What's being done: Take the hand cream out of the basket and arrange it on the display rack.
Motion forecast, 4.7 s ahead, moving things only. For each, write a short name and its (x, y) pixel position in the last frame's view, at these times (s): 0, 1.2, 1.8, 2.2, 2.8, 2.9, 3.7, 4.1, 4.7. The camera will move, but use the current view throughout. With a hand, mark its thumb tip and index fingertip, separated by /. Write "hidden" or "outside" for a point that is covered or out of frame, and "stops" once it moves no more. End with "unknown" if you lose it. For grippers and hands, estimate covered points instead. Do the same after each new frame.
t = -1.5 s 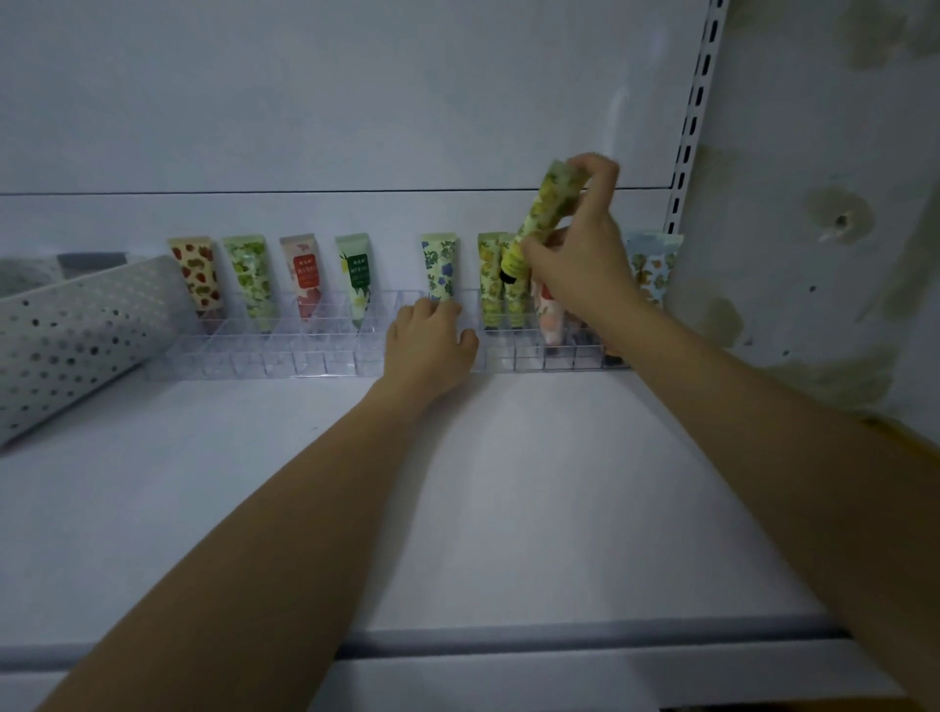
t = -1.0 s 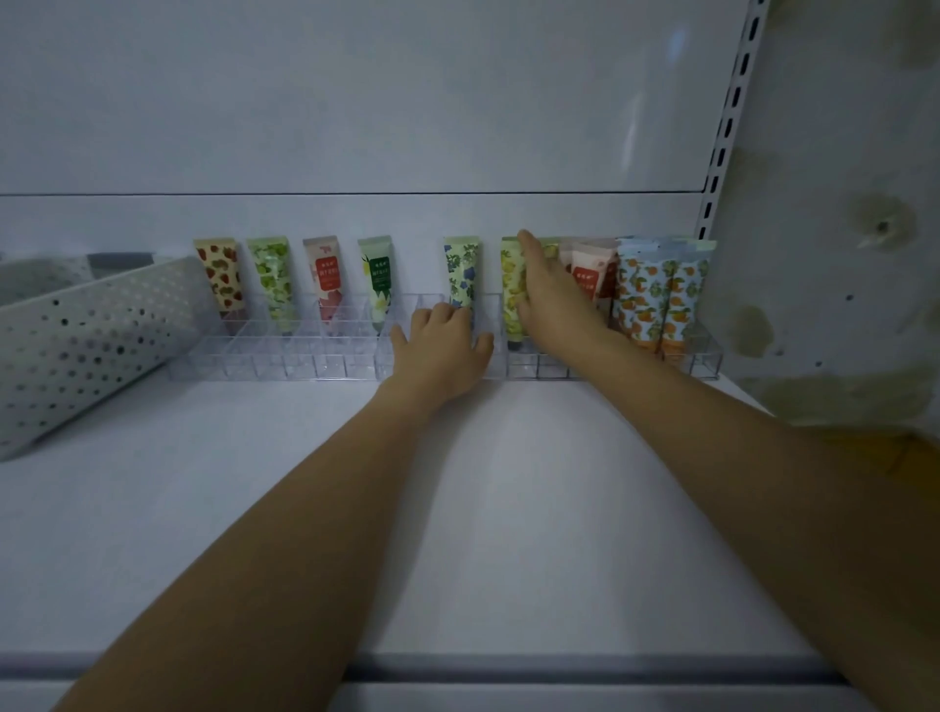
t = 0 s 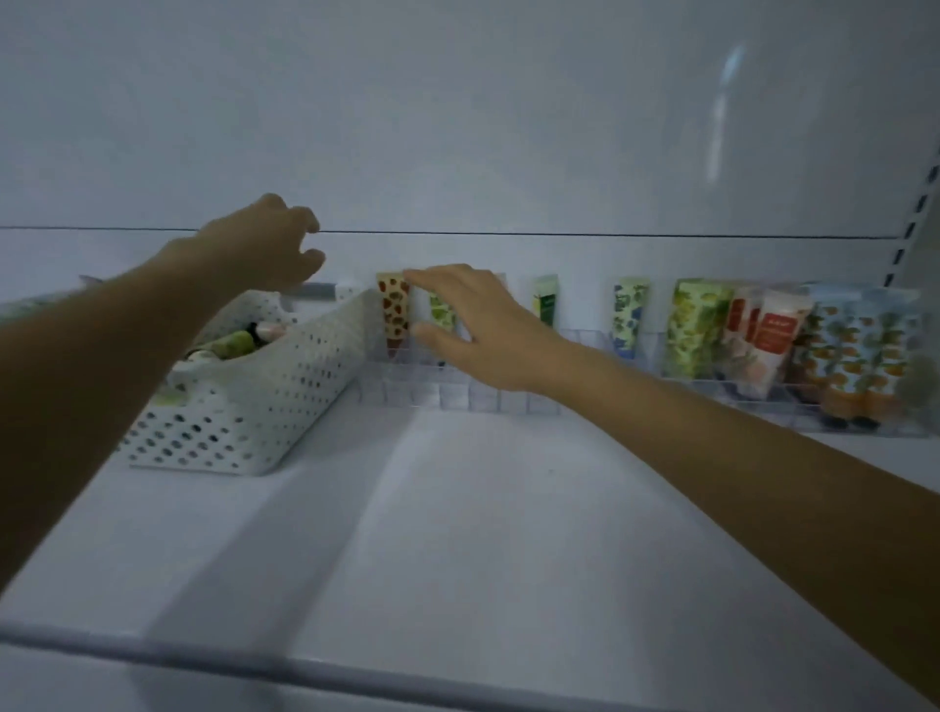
yellow-green floral hand cream tube: hidden (224, 361) (254, 280) (252, 279) (248, 255) (271, 250) (650, 361) (768, 401) (744, 389)
white hand cream tube with dark green label: hidden (275, 379) (269, 374) (282, 361) (399, 256) (432, 262) (821, 316) outside (932, 325)
left hand: (324, 252)/(311, 223) (248, 353)/(273, 329) (269, 267)/(286, 232) (265, 258)/(288, 225) (266, 244)/(288, 197) (289, 238)/(312, 196) (674, 352)/(687, 303) (808, 390)/(800, 372) (747, 387)/(744, 376)
right hand: (415, 325)/(404, 268) (274, 323)/(267, 313) (186, 349)/(212, 362) (207, 347)/(203, 332) (351, 220)/(349, 226) (384, 225)/(382, 232) (844, 312)/(845, 298) outside outside

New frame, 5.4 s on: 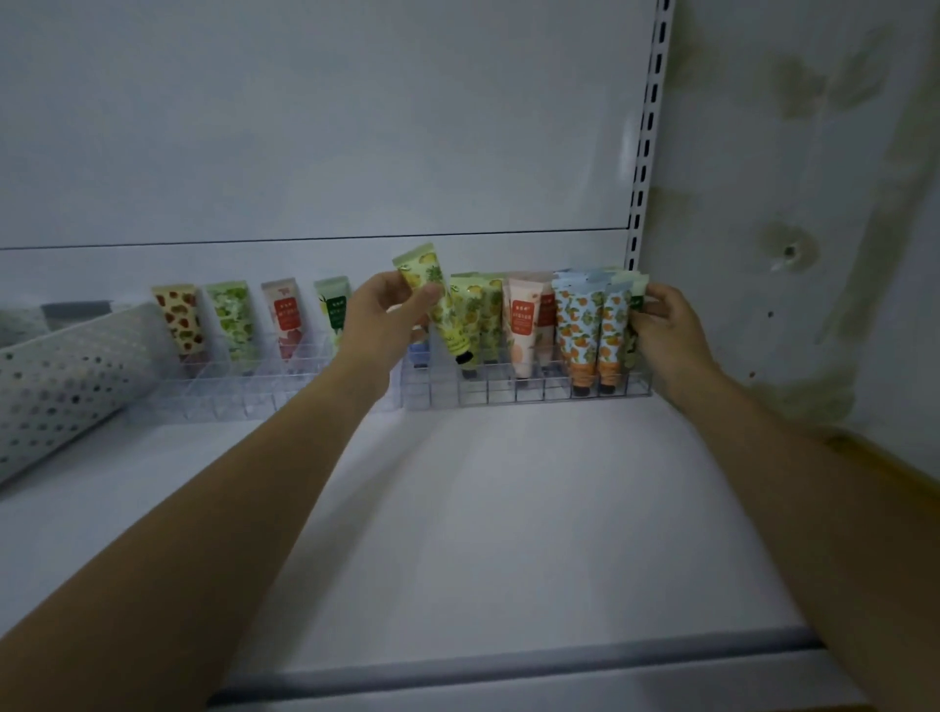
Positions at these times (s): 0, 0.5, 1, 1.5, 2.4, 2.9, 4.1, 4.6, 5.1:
yellow-green floral hand cream tube: (436, 301) (488, 298) (490, 324) (490, 324) (490, 324) (490, 324) (490, 324) (490, 324) hidden
peach hand cream tube with red label: outside outside outside outside outside (11, 360) (55, 190) (382, 270) (391, 319)
yellow-green floral hand cream tube: (20, 387) (20, 387) (20, 387) (20, 387) (20, 387) (35, 393) (221, 215) (485, 235) (488, 297)
left hand: (437, 283)/(427, 283) (491, 270)/(477, 261) (466, 260)/(472, 253) (171, 228)/(178, 216) (40, 363)/(69, 343) (58, 365)/(65, 354) (147, 222)/(147, 233) (412, 285)/(413, 295) (408, 328)/(405, 329)
right hand: (629, 309)/(634, 286) (525, 344)/(505, 322) (492, 395)/(474, 379) (254, 334)/(242, 312) outside (10, 384)/(36, 367) (263, 189)/(249, 186) (497, 268)/(495, 263) (454, 330)/(493, 297)

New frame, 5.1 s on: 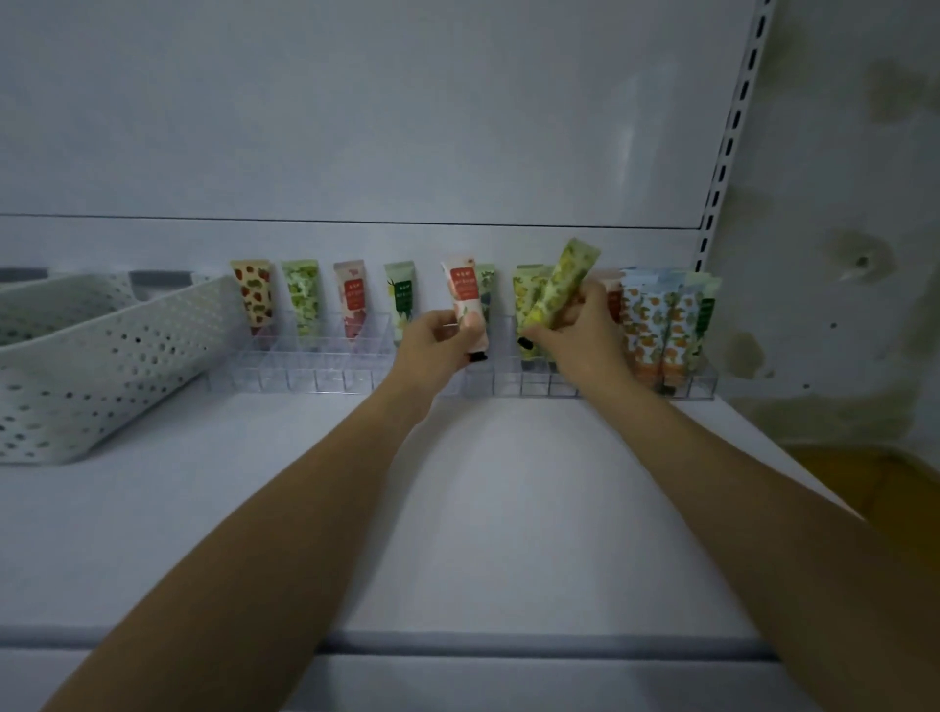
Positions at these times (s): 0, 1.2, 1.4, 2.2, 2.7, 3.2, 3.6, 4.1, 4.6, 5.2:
peach hand cream tube with red label: (467, 307) (524, 316) (544, 319) (615, 323) stops
yellow-green floral hand cream tube: (558, 291) (534, 329) stops
blueberry print hand cream tube: (82, 352) (82, 352) (82, 352) (82, 352) (82, 352) (82, 352) (82, 352) (82, 352) (89, 358) (99, 325)
left hand: (479, 316)/(472, 317) (510, 325)/(519, 327) (521, 336)/(532, 333) (500, 370)/(500, 366) (499, 368)/(501, 361) (372, 266)/(377, 254) (93, 256)/(115, 245) (98, 335)/(143, 323) (103, 359)/(144, 342) (109, 347)/(124, 327)
right hand: (522, 322)/(561, 291) (542, 293)/(552, 283) (559, 290)/(583, 254) (637, 302)/(627, 271) (627, 302)/(623, 258) (440, 333)/(435, 323) (132, 288)/(125, 263) (83, 300)/(94, 286) (87, 303)/(88, 298) (105, 293)/(97, 274)

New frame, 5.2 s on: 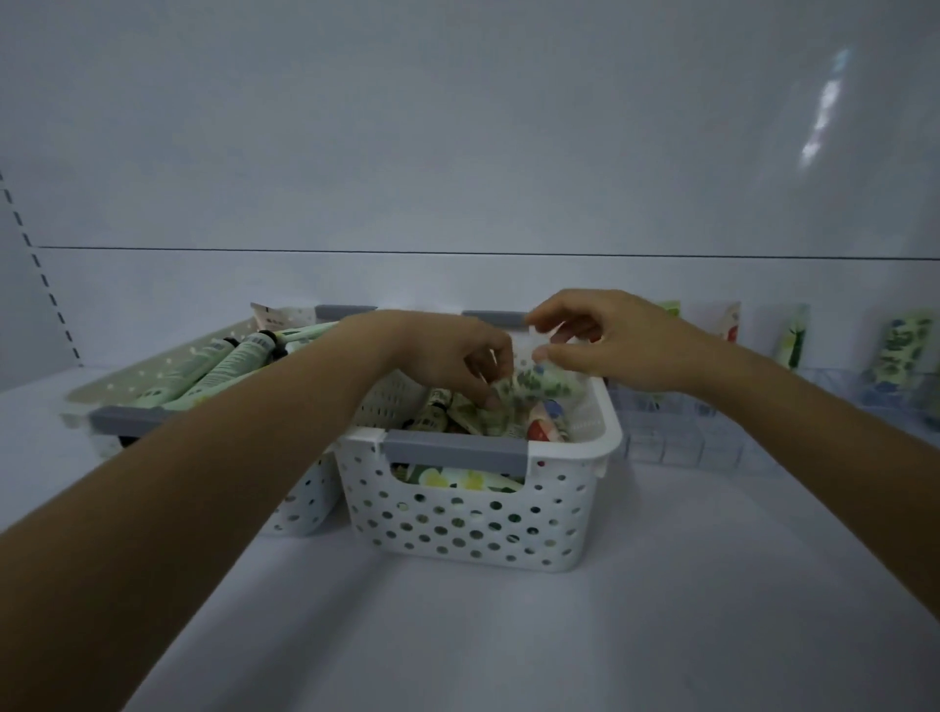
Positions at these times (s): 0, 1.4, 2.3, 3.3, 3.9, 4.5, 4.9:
blueberry print hand cream tube: (532, 386) (522, 251) outside outside outside outside (939, 365)
peach hand cream tube with red label: (542, 424) (619, 296) outside outside outside stops
left hand: (501, 405)/(504, 381) (514, 267)/(512, 284) outside outside outside/(931, 412) outside/(925, 412) outside/(928, 398)
right hand: (530, 347)/(518, 325) (625, 232)/(629, 229) outside outside outside outside/(938, 306) outside/(938, 288)

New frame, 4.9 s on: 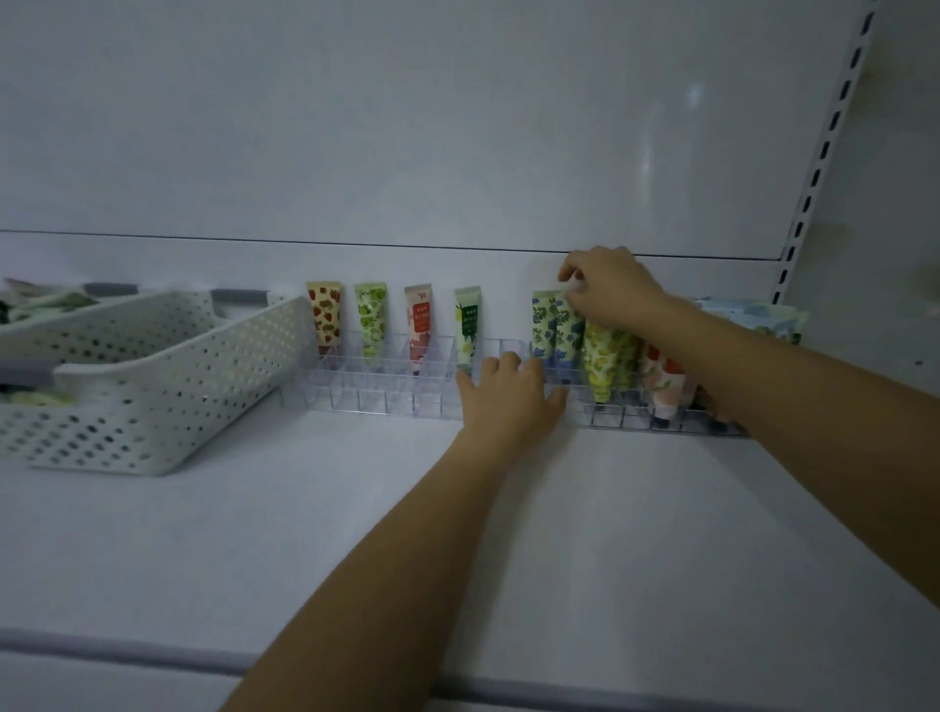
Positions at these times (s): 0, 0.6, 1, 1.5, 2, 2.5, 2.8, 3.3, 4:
yellow-green floral hand cream tube: (158, 366) (158, 366) (158, 366) (158, 366) (159, 362) (158, 327) (160, 327) (168, 328) (171, 303)
blueberry print hand cream tube: (191, 369) (191, 369) (191, 369) (191, 369) (191, 369) (191, 369) (192, 356) (193, 336) (231, 311)
left hand: (563, 383)/(537, 357) (174, 264)/(182, 245) (167, 326)/(192, 315) (188, 362)/(217, 345) (188, 365)/(221, 355) (185, 270)/(171, 293) (181, 271)/(173, 296) (181, 291)/(190, 295) (177, 272)/(188, 257)
right hand: (569, 287)/(560, 274) (261, 283)/(265, 267) (174, 328)/(184, 320) (208, 347)/(206, 332) (207, 356)/(215, 340) (175, 369)/(212, 354) (178, 396)/(236, 368) (214, 313)/(226, 323) (255, 274)/(253, 257)

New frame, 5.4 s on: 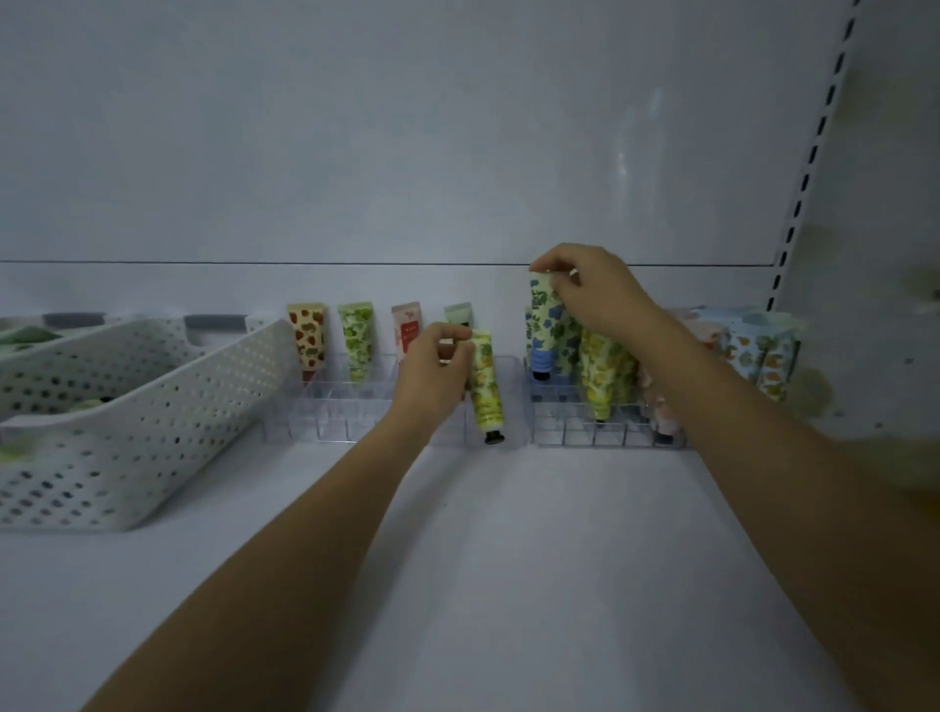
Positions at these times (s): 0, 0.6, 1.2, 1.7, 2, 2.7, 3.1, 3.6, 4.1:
yellow-green floral hand cream tube: (486, 385) (480, 390) (630, 356) (645, 353) (642, 353) (638, 374) (599, 374) (536, 374) hidden
blueberry print hand cream tube: (543, 326) (542, 355) stops
left hand: (466, 340)/(472, 335) (470, 342)/(471, 339) (529, 416)/(532, 399) (534, 432)/(537, 403) (534, 434)/(537, 404) (535, 436)/(537, 404) (498, 353)/(502, 331) (168, 326)/(193, 317) (167, 387)/(210, 384)
right hand: (559, 271)/(530, 266) (516, 287)/(507, 280) (639, 303)/(626, 287) (659, 305)/(645, 289) (658, 307)/(645, 291) (657, 337)/(632, 303) (566, 327)/(555, 299) (196, 320)/(198, 317) (171, 350)/(177, 356)

